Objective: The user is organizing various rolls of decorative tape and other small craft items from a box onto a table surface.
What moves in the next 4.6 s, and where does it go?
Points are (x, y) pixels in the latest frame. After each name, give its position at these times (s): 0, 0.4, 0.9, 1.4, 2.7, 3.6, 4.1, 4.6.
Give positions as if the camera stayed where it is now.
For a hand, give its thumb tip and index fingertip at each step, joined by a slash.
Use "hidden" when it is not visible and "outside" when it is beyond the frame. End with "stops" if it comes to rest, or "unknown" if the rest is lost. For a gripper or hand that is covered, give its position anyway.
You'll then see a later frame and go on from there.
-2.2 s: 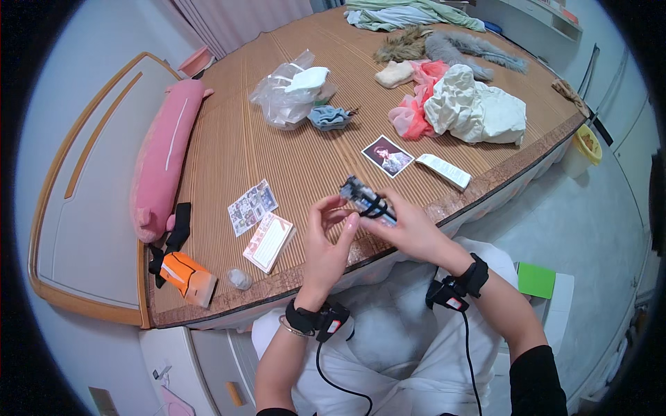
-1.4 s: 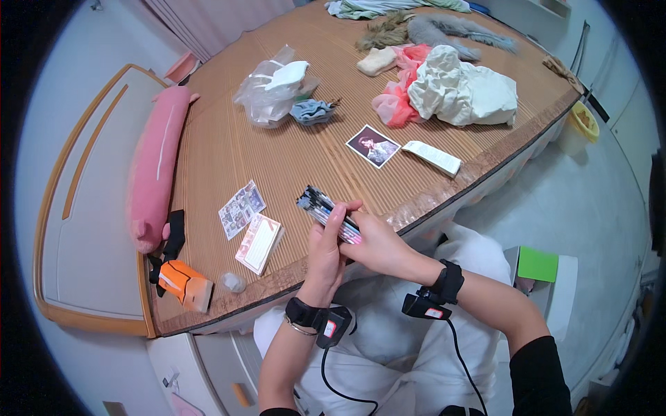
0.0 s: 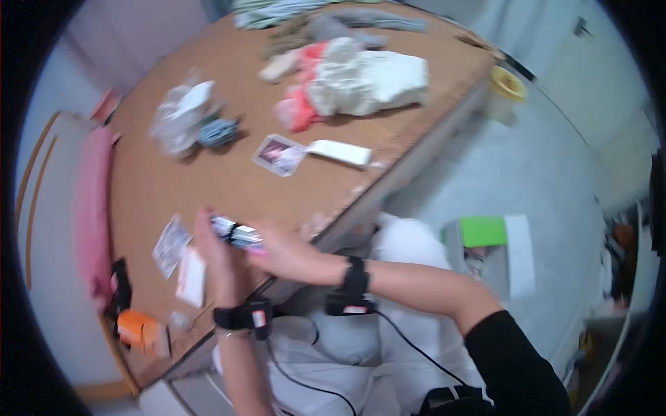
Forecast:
bundle of pens with black band: (237, 234) (255, 214) (264, 218) stops
white and green cardboard box: (489, 255) (489, 255) (489, 255) (484, 262) (468, 264) (459, 275) (457, 274) (462, 273)
small pink and blue box: hidden (488, 251) (488, 251) (488, 251) (488, 251) (436, 271) (455, 259) (447, 280)
left hand: (204, 215)/(209, 207) (221, 221)/(226, 211) (202, 222)/(199, 215) (214, 209)/(218, 203) (427, 283)/(423, 284) (410, 286)/(412, 274) stops
right hand: (255, 253)/(250, 236) (266, 240)/(257, 203) (461, 282)/(468, 276) (449, 292)/(450, 286) (460, 315)/(447, 306) (431, 285)/(429, 266) (441, 279)/(444, 267) (427, 288)/(426, 291)

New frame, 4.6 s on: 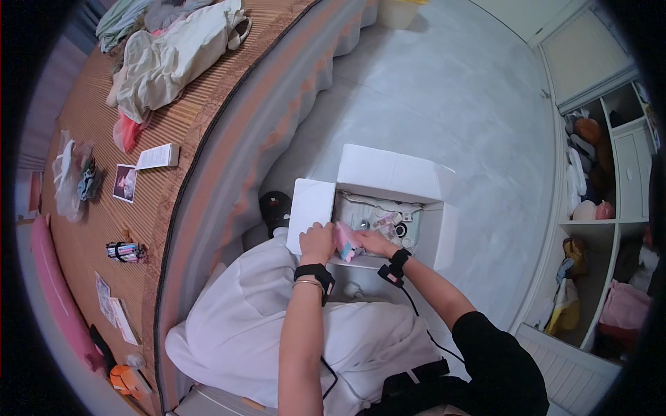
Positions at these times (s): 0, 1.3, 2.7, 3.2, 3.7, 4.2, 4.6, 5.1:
small pink and blue box: (347, 240) (335, 251) (335, 251) (335, 251) (344, 248) (363, 235) stops
clear plastic wrapper: (387, 226) (387, 226) (387, 226) (373, 233) (350, 222) (341, 209) stops
black tape roll: (401, 229) (401, 229) (401, 229) (401, 229) (401, 229) (389, 230) stops
wide cream tape roll with brown pictures: hidden (376, 238) (348, 223) (339, 224) stops
left hand: (333, 241)/(329, 231) (382, 249)/(384, 223) (354, 215)/(355, 220) (344, 216)/(345, 221) stops
right hand: (354, 237)/(357, 239) (382, 240)/(377, 237) (394, 232)/(397, 219) (382, 246)/(389, 234) (361, 242)/(357, 236) (393, 238)/(395, 220) (393, 236)/(397, 221) (394, 226)/(395, 227)

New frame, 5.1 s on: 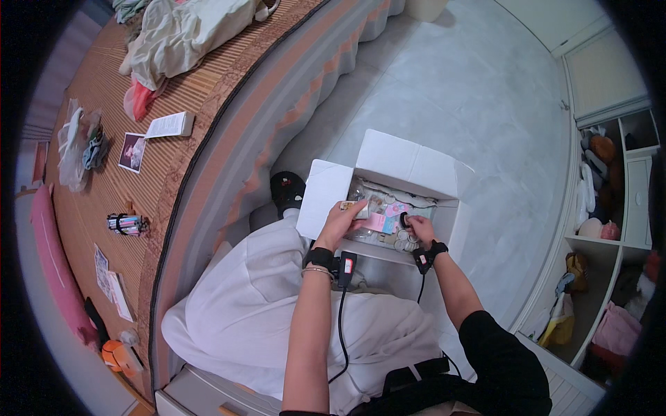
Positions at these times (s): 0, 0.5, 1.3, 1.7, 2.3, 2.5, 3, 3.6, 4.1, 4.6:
black tape roll: (404, 220) (385, 217) stops
right hand: (406, 218)/(407, 219) (403, 223)/(403, 220) (406, 227)/(415, 231) (413, 242)/(412, 230) (408, 245)/(412, 233) (411, 239)/(414, 229) (411, 252)/(410, 243) (411, 257)/(410, 250) (402, 240)/(399, 232) (405, 247)/(402, 235)

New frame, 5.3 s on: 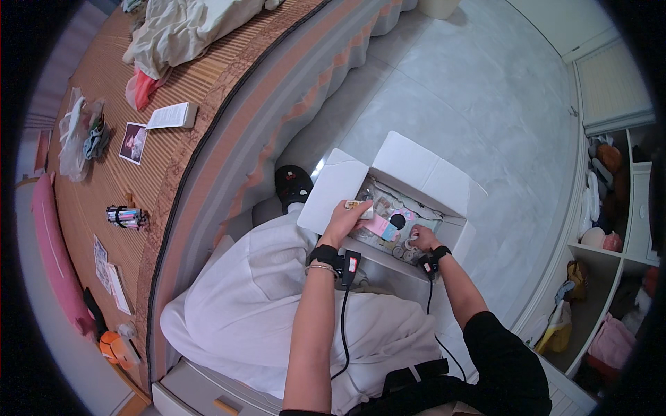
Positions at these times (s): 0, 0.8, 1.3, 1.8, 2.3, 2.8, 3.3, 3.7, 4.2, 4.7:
left hand: (371, 202)/(363, 206) (370, 203)/(362, 207) (372, 202)/(363, 207) (369, 204)/(361, 208) (374, 203)/(366, 206) (373, 203)/(364, 206) (384, 199)/(376, 202) (371, 204)/(362, 207) stops
right hand: (409, 246)/(411, 234) (407, 264)/(403, 254) (405, 269)/(402, 263) (398, 270)/(396, 262) (396, 264)/(387, 256) (385, 268)/(380, 257) (397, 266)/(395, 258) (387, 265)/(381, 250) (403, 255)/(400, 246) (395, 233)/(393, 219)

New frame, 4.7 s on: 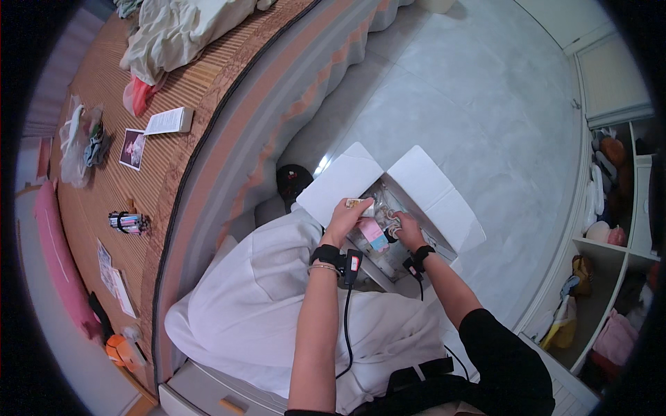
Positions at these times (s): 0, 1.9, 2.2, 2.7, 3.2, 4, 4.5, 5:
wide cream tape roll with brown pictures: (362, 206) (367, 192) (360, 197) (359, 191) (171, 298) (128, 281) (125, 288) (114, 302)
left hand: (371, 200)/(364, 206) (375, 183)/(375, 188) (369, 187)/(367, 190) (363, 179)/(367, 187) (186, 280)/(190, 257) (144, 277)/(128, 269) (147, 282)/(116, 273) (145, 297)/(109, 294)
right hand: (396, 230)/(394, 216) (408, 225)/(416, 211) (402, 229)/(406, 220) (406, 225)/(404, 222) (352, 218)/(344, 166) (144, 272)/(130, 252) (149, 265)/(127, 253) (149, 254)/(133, 235)

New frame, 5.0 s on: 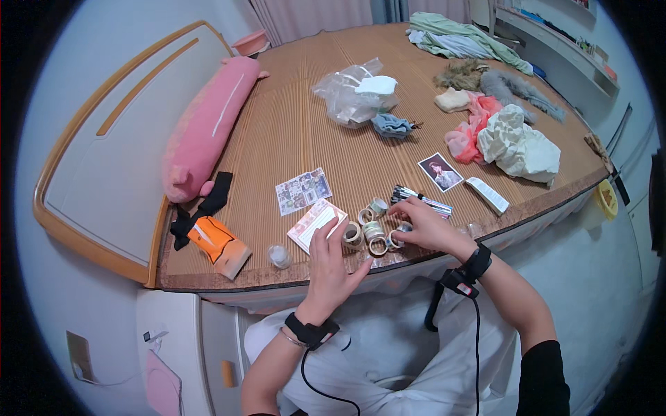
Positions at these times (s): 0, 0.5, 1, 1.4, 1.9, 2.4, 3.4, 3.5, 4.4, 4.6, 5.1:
wide cream tape roll with brown pictures: (352, 235) (352, 235) (352, 235) (352, 235) (352, 235) (352, 235) (352, 234) (352, 234) (350, 229) (367, 237) (381, 235)
narrow white patterned tape roll: (378, 245) (378, 247) (378, 246) (378, 253) (388, 258) (361, 257) (341, 228) (341, 228) (333, 224) (348, 234) (346, 234)
blue-purple patterned tape roll: (404, 228) (408, 225) (398, 234) (397, 240) (407, 235) (396, 229) (401, 238) stops
left hand: (367, 258)/(346, 222) (378, 267)/(377, 252) (380, 268)/(377, 251) (381, 265)/(375, 256) (384, 264)/(378, 252) (339, 243)/(372, 253) (347, 237)/(337, 217) (349, 238)/(338, 217) (340, 230)/(333, 212) (357, 239)/(354, 223) (350, 238)/(350, 225)
right hand: (395, 239)/(393, 215) (406, 230)/(406, 215) (399, 229)/(396, 225) (393, 256)/(386, 235) (407, 253)/(398, 230) (397, 246)/(390, 224) (400, 253)/(399, 232) (400, 252)/(399, 231) (382, 249)/(380, 207) (375, 257)/(369, 217) (396, 248)/(383, 225)

